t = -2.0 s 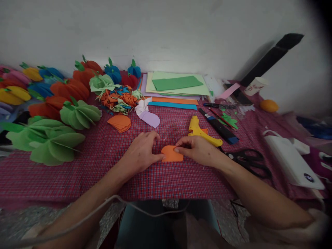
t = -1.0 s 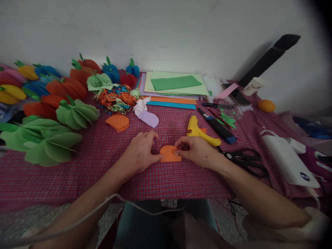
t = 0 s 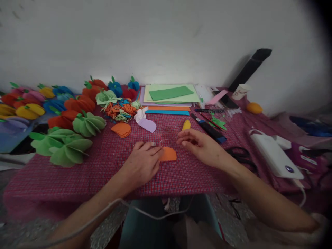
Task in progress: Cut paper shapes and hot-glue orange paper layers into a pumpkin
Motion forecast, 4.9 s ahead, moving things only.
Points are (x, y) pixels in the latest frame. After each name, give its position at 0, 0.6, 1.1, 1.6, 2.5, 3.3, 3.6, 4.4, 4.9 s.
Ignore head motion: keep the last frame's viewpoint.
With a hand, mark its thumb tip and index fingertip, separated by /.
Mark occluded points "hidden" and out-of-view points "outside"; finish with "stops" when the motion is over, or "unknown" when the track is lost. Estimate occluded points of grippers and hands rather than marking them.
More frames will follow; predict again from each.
layered orange paper stack: (168, 154) (167, 155) (163, 155) (165, 156) (163, 165) (162, 163) (164, 163) (164, 154) (166, 157)
left hand: (160, 162)/(167, 154) (173, 186)/(169, 161) (174, 188)/(168, 161) (176, 191)/(170, 162) (168, 190)/(164, 160) (172, 199)/(167, 165) (169, 193)/(166, 160) (168, 193)/(170, 158) (171, 190)/(169, 160)
right hand: (182, 145)/(177, 139) (178, 151)/(172, 148) (178, 162)/(166, 159) (175, 167)/(167, 164) (176, 167)/(164, 159) (179, 165)/(162, 160) (193, 162)/(172, 157) (180, 166)/(165, 161) (189, 161)/(174, 156)

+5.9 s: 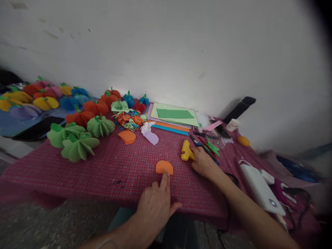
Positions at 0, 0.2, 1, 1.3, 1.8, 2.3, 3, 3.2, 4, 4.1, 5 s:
yellow hot glue gun: (187, 151) (195, 149) (178, 161) (178, 162) (177, 163) (177, 164) (176, 159) (177, 161) (179, 155) (180, 156) (186, 157)
right hand: (196, 161)/(190, 150) (197, 159)/(193, 150) (178, 170)/(176, 171) (178, 172)/(179, 174) (177, 173)/(179, 176) (176, 173)/(178, 176) (175, 168)/(177, 171) (175, 171)/(177, 173) (177, 165)/(178, 167) (177, 165)/(179, 167) (184, 166)/(185, 168)

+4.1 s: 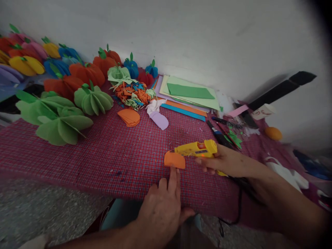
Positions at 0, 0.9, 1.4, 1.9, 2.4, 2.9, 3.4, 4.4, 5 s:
yellow hot glue gun: (199, 149) (206, 151) (212, 154) (216, 161) (218, 168) (218, 166) (214, 157) (219, 169) (215, 160)
right hand: (195, 162)/(194, 162) (203, 163)/(203, 164) (208, 166)/(212, 171) (214, 175)/(213, 177) (218, 184)/(218, 183) (217, 182)/(218, 182) (211, 171)/(211, 172) (218, 186)/(219, 185) (213, 175)/(213, 175)

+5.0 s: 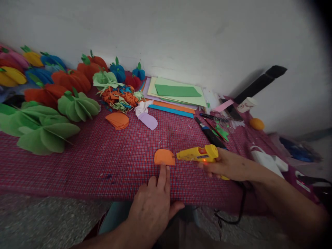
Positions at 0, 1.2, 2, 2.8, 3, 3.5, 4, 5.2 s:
yellow hot glue gun: (200, 154) (186, 145) (178, 153) (201, 138) (196, 136) (190, 139) (196, 137) (196, 137)
rounded orange paper piece: (118, 120) (118, 120) (118, 120) (118, 120) (118, 120) (120, 120) (121, 121) (169, 154)
left hand: (176, 200)/(167, 170) (178, 201)/(168, 170) (177, 201)/(167, 170) (167, 184)/(159, 158) (130, 135)/(125, 123) (126, 124)/(119, 124) (118, 117)/(118, 122) (159, 146)/(156, 143)
right hand: (198, 167)/(200, 168) (185, 157)/(186, 160) (182, 166)/(185, 169) (197, 149)/(199, 144) (196, 143)/(199, 134) (192, 148)/(194, 132) (172, 149)/(172, 142) (170, 150)/(169, 152)

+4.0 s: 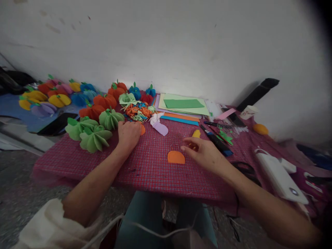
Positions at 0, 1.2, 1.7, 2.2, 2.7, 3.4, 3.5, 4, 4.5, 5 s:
rounded orange paper piece: (141, 129) (180, 152) (178, 154) stops
left hand: (140, 125)/(139, 130) (171, 146)/(169, 145) (171, 155)/(169, 138) (170, 156)/(170, 137) (170, 157)/(170, 138) (170, 157)/(170, 138) (170, 157)/(170, 138) (170, 157)/(170, 138) (166, 150)/(173, 145) (165, 162)/(176, 156)
right hand: (182, 147)/(181, 143) (181, 149)/(179, 152) (179, 151)/(178, 154) (178, 151)/(177, 154) (178, 152)/(177, 154) (178, 152)/(178, 152) (178, 153)/(178, 152) (180, 153)/(179, 149) (186, 156)/(178, 161) (186, 161)/(177, 162)

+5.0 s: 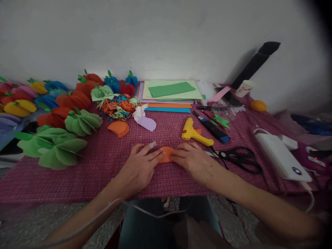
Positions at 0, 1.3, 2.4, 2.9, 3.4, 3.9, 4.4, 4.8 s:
layered orange paper stack: (165, 154) (168, 154) (169, 160) (168, 158) (170, 161) (168, 159) (170, 158) (175, 176)
rounded orange paper piece: (165, 154) (168, 154) (169, 158) (167, 157) (168, 159) (168, 158) (169, 157) (174, 171)
left hand: (154, 165)/(166, 155) (171, 193)/(174, 159) (169, 194)/(168, 164) (173, 187)/(171, 164) (162, 178)/(167, 166) (166, 183)/(170, 170) (154, 174)/(155, 157) (165, 183)/(168, 178)
right hand: (178, 160)/(168, 162) (180, 165)/(173, 163) (178, 159)/(166, 156) (180, 168)/(170, 165) (179, 147)/(172, 143) (168, 148)/(167, 147) (169, 154)/(170, 152) (174, 166)/(175, 159)

